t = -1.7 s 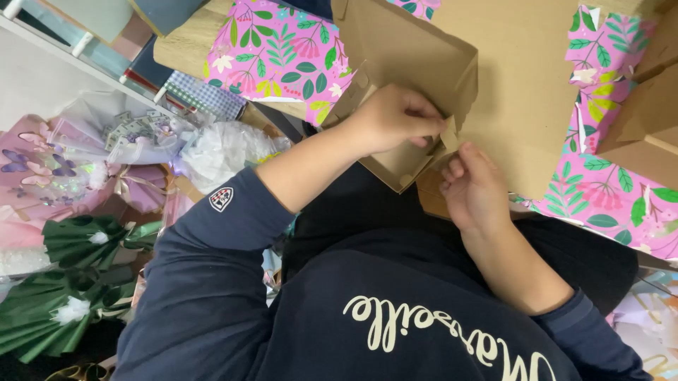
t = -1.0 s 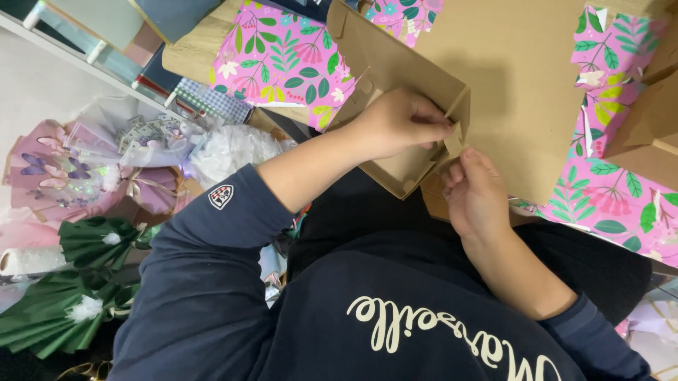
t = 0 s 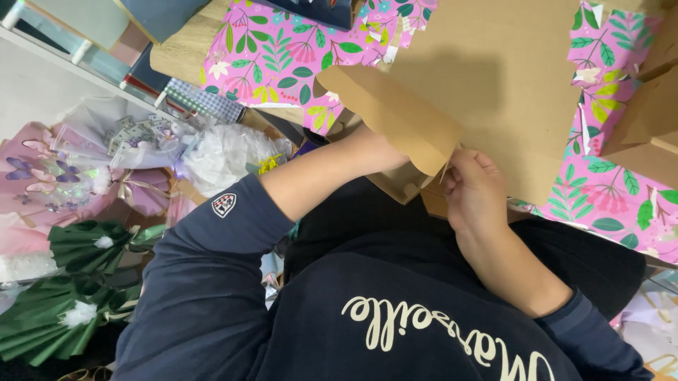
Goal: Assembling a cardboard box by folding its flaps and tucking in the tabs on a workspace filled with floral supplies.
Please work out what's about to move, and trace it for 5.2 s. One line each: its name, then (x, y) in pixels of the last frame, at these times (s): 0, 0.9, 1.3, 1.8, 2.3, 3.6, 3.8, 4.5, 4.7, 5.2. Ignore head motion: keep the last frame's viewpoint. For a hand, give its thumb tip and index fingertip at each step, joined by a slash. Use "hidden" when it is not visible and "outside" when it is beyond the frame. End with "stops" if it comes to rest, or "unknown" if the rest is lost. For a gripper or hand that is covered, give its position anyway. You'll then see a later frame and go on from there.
scalloped brown cardboard box: (392, 127) (423, 89) (402, 94) (403, 96) (406, 82) (420, 82) (418, 88) (416, 84) (417, 83) (419, 78)
left hand: (456, 134)/(459, 131) (457, 130)/(461, 128) (459, 129)/(457, 132) (459, 133)/(466, 122) (460, 137)/(437, 145) (463, 121)/(450, 130) (459, 122)/(449, 133) (460, 123)/(442, 135) (464, 131)/(446, 142) (451, 128)/(436, 129)
right hand: (448, 150)/(459, 169) (453, 142)/(463, 166) (474, 158)/(466, 169) (466, 165)/(453, 173) (468, 151)/(444, 177) (461, 154)/(454, 159) (472, 156)/(459, 164) (465, 156)/(455, 158) (467, 155)/(459, 157) (455, 151)/(446, 159)

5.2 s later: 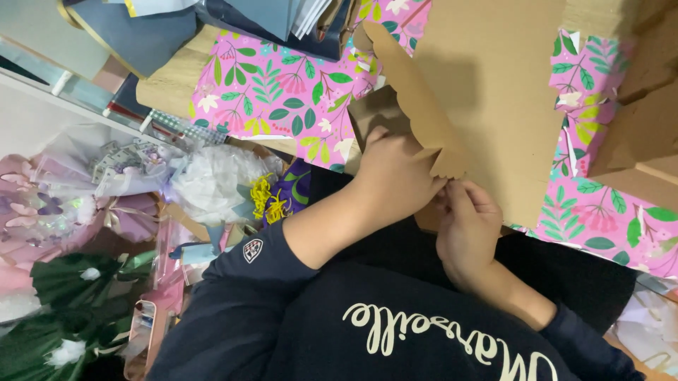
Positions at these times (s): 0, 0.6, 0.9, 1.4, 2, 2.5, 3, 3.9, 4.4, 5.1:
scalloped brown cardboard box: (411, 114) (407, 115) (407, 117) (412, 117) (411, 125) (442, 131) (470, 130) (466, 130) (484, 132) (476, 150)
left hand: (447, 164)/(431, 164) (445, 160)/(433, 170) (452, 167)/(430, 178) (449, 159)/(438, 157) (444, 175)/(427, 178) (431, 187)/(428, 185) (428, 183)/(438, 190) (438, 182)/(434, 187) (450, 196)/(462, 162) (484, 197)/(482, 212)
right hand: (450, 181)/(442, 190) (453, 180)/(451, 187) (458, 176)/(460, 187) (427, 189)/(441, 179) (456, 207)/(461, 190) (469, 181)/(513, 149) (503, 203)/(551, 186) (488, 197)/(534, 175) (495, 208)/(551, 175) (468, 198)/(517, 200)

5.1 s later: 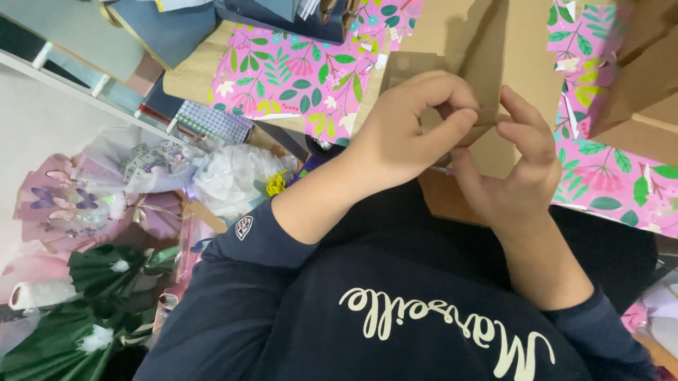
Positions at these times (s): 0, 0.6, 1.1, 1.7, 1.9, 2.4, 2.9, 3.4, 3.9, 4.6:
scalloped brown cardboard box: (461, 79) (472, 76) (491, 77) (490, 85) (482, 88) (471, 98) (484, 87) (483, 91) (486, 88) (493, 99)
left hand: (466, 114)/(465, 130) (467, 112)/(466, 124) (488, 122)/(493, 128) (491, 100)/(489, 104) (485, 131)/(484, 129) (507, 146)/(506, 154) (507, 138)/(507, 148) (515, 143)/(514, 151) (511, 141)/(508, 154) (504, 145)/(509, 160)
right hand: (462, 141)/(505, 130) (471, 135)/(476, 130) (495, 126)/(521, 149) (506, 140)/(531, 133) (534, 148)/(533, 133) (544, 141)/(546, 149) (534, 140)/(536, 149) (547, 137)/(546, 153) (533, 143)/(539, 152) (523, 161)/(529, 155)

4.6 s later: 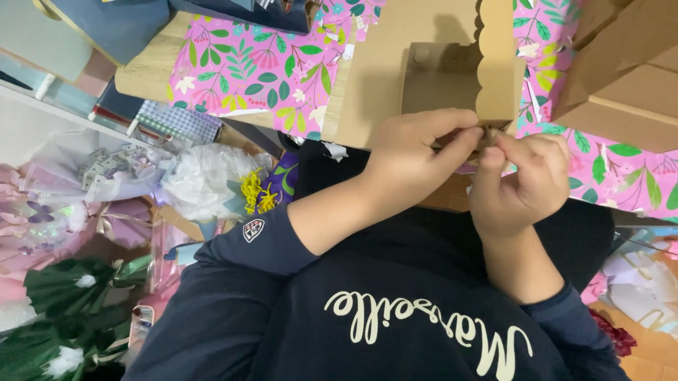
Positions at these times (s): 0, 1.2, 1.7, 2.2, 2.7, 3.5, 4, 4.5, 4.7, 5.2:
scalloped brown cardboard box: (461, 85) (481, 96) (465, 96) (465, 101) (463, 99) (466, 100) (456, 91) (454, 82) (454, 76) (420, 69)
left hand: (474, 131)/(479, 146) (490, 150)/(485, 154) (477, 126)/(483, 140) (486, 150)/(494, 148) (488, 150)/(491, 152) (509, 149)/(497, 135) (497, 156)/(505, 152) (485, 148)/(483, 145) (468, 119)/(466, 114) (436, 106)/(440, 119)
right hand: (493, 146)/(498, 140) (497, 163)/(539, 149) (510, 158)/(528, 134) (509, 166)/(521, 138) (512, 165)/(527, 137) (512, 167)/(547, 131) (504, 157)/(549, 123) (479, 135)/(526, 127) (463, 136)/(509, 101) (422, 129)/(485, 82)

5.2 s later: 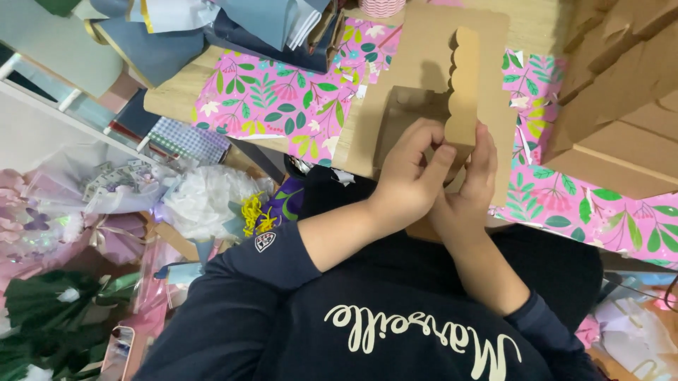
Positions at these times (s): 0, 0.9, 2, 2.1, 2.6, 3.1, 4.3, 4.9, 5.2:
scalloped brown cardboard box: (432, 111) (459, 188) (430, 239) stops
left hand: (446, 143)/(449, 154) (416, 152)/(410, 151) (438, 198)/(424, 191) (437, 205)/(423, 197) (427, 187)/(436, 180) (438, 182)/(445, 183) (450, 186)/(444, 192) (451, 190)/(439, 198) (450, 192)/(439, 198)
right hand: (430, 162)/(488, 126) (508, 141)/(512, 146) (448, 195)/(463, 214) (466, 214)/(475, 222) (459, 194)/(459, 200) (459, 193)/(464, 197) (458, 196)/(462, 197) (466, 193)/(464, 199) (464, 194)/(465, 203)

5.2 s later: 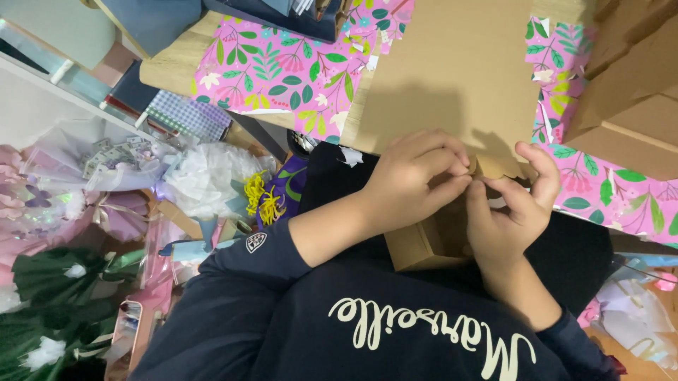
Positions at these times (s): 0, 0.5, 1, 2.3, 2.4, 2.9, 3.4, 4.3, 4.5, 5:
scalloped brown cardboard box: (440, 222) (436, 220) (489, 172) (445, 77) (445, 73) (452, 72) (459, 75) (460, 76) (464, 75) (467, 77)
left hand: (468, 171)/(456, 177) (457, 168)/(456, 155) (436, 88)/(447, 103) (393, 141)/(381, 140) (393, 139)/(380, 138) (396, 137)/(388, 134) (399, 136)/(394, 130) (399, 131)/(394, 129) (395, 126)/(390, 121) (398, 120)/(391, 119)
right hand: (481, 173)/(482, 183) (479, 166)/(478, 174) (475, 97)/(457, 89) (393, 132)/(400, 137) (392, 133)/(399, 137) (400, 130)/(405, 132) (399, 125)/(403, 129) (397, 123)/(400, 133) (399, 120)/(396, 127) (403, 112)/(405, 119)

